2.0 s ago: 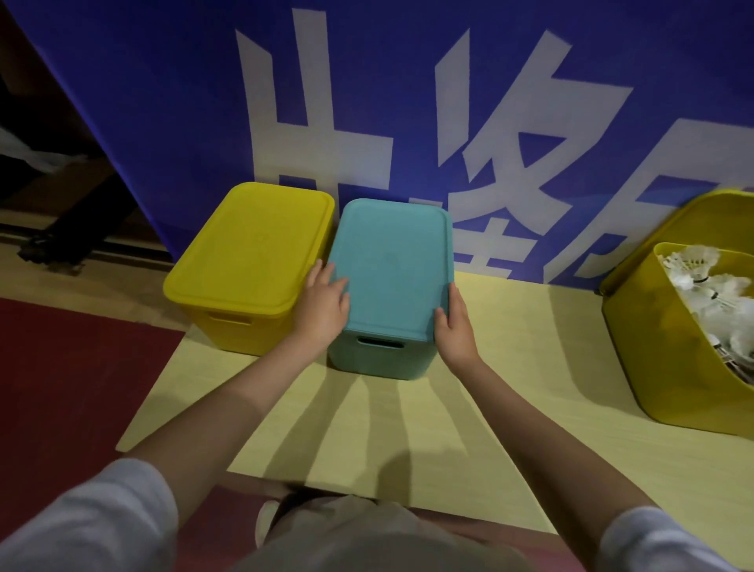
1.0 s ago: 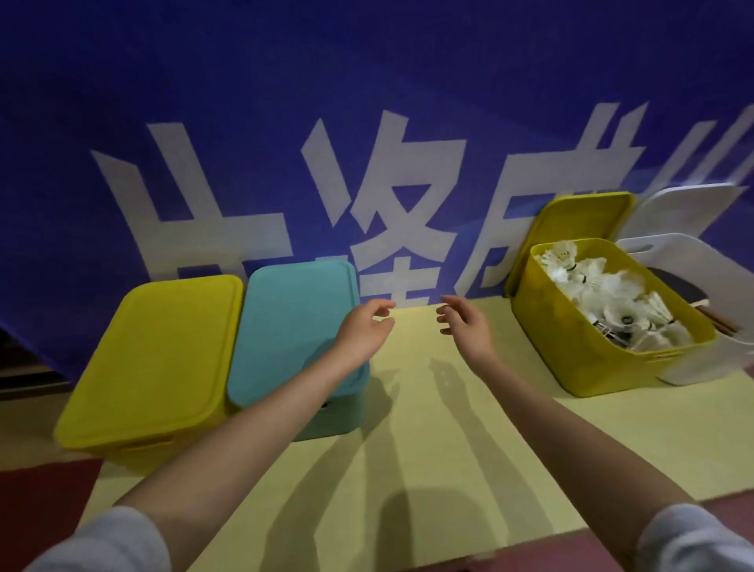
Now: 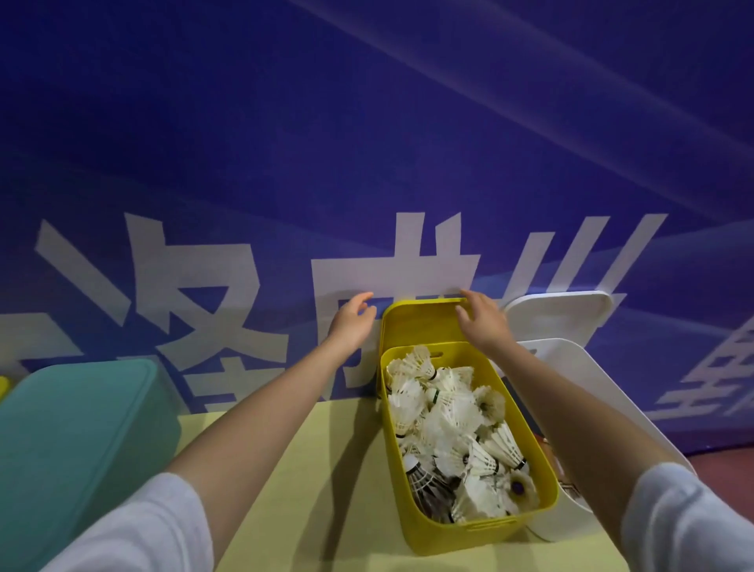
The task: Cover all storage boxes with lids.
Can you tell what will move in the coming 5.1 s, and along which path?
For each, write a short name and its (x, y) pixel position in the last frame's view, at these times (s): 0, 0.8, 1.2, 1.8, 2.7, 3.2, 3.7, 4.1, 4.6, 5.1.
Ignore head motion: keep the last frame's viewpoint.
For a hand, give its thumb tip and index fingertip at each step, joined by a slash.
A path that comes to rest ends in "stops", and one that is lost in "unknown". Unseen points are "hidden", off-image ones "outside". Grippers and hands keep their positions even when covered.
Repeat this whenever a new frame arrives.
yellow plastic lid: (424, 323) (426, 320) (446, 331) (464, 425) (447, 433) (445, 440) (444, 434) (447, 439) (452, 440) (446, 442)
left hand: (371, 303)/(370, 291) (380, 291)/(387, 291) (404, 314)/(398, 319) (427, 469)/(407, 433) (397, 371)/(378, 352) (387, 359)/(381, 344) stops
right hand: (457, 306)/(464, 291) (446, 289)/(446, 287) (496, 311)/(486, 301) (522, 443)/(523, 415) (479, 365)/(479, 342) (470, 353)/(466, 338) (475, 337)/(463, 333) (473, 334)/(467, 327) (471, 340)/(467, 336) (469, 341)/(464, 340)

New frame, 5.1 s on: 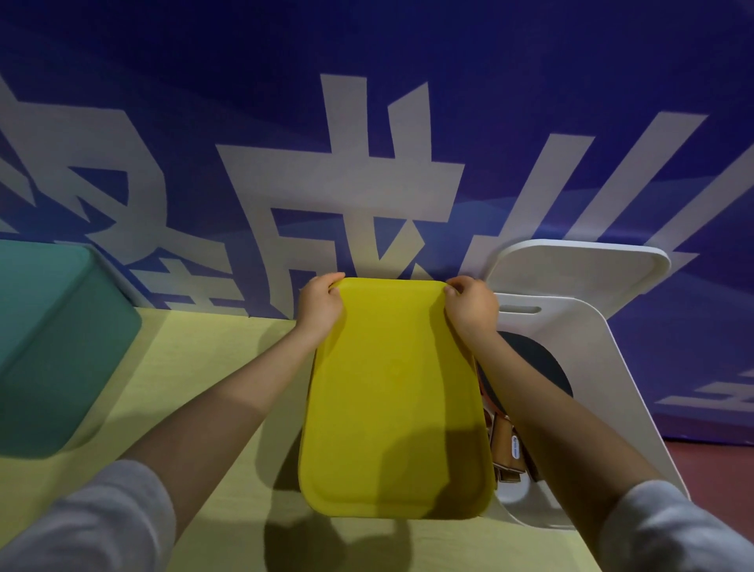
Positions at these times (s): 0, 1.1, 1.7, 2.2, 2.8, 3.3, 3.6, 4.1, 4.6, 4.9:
white plastic lid: (576, 272) (576, 272) (576, 272) (576, 272) (576, 272) (553, 277) (580, 262) (630, 273) (593, 373) (574, 398)
left hand: (334, 285)/(340, 271) (372, 475)/(385, 439) (347, 475)/(363, 435) (349, 450)/(343, 401) (417, 353)/(413, 329) (453, 343)/(441, 318) (452, 338)/(440, 319) (535, 254)/(532, 258) (512, 372)/(525, 351) (502, 407)/(504, 362)
right hand: (450, 284)/(448, 282) (416, 474)/(412, 437) (421, 477)/(425, 434) (422, 466)/(461, 415) (579, 330)/(592, 298) (603, 251)/(594, 249) (655, 214)/(638, 205) outside/(746, 235) (668, 457)/(653, 421) (614, 501)/(611, 468)

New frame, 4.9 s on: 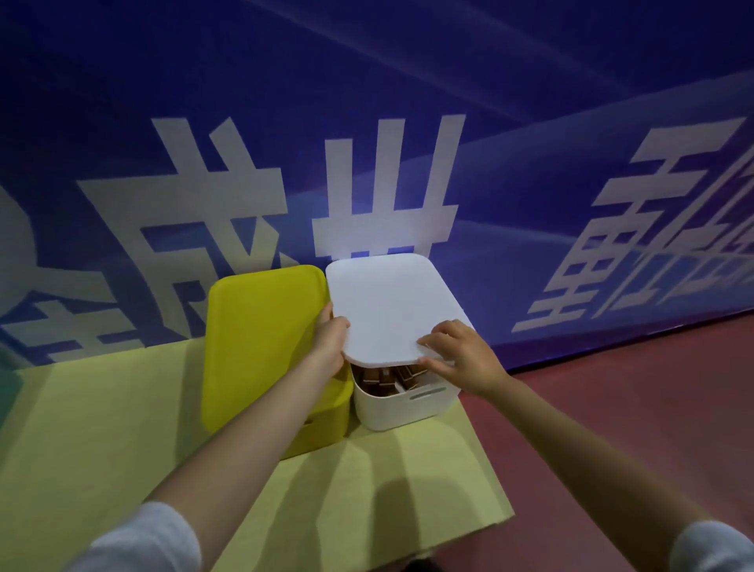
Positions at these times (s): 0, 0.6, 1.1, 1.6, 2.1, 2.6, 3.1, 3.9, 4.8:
white plastic lid: (395, 308) (408, 319) (408, 320) (404, 323) (407, 326) (400, 336) (393, 339) (392, 337) (409, 320)
left hand: (348, 326)/(346, 299) (382, 368)/(362, 343) (398, 382)/(357, 369) (372, 374)/(348, 361) (380, 380)/(369, 356) (348, 305)/(337, 301) (339, 290)/(333, 288) (343, 286)/(333, 276) (385, 354)/(383, 334)
right hand: (421, 357)/(421, 341) (463, 321)/(463, 330) (458, 320)/(455, 322) (458, 325)/(454, 322) (463, 329)/(458, 325) (433, 274)/(429, 267) (427, 265)/(421, 256) (430, 272)/(428, 265) (444, 352)/(438, 330)

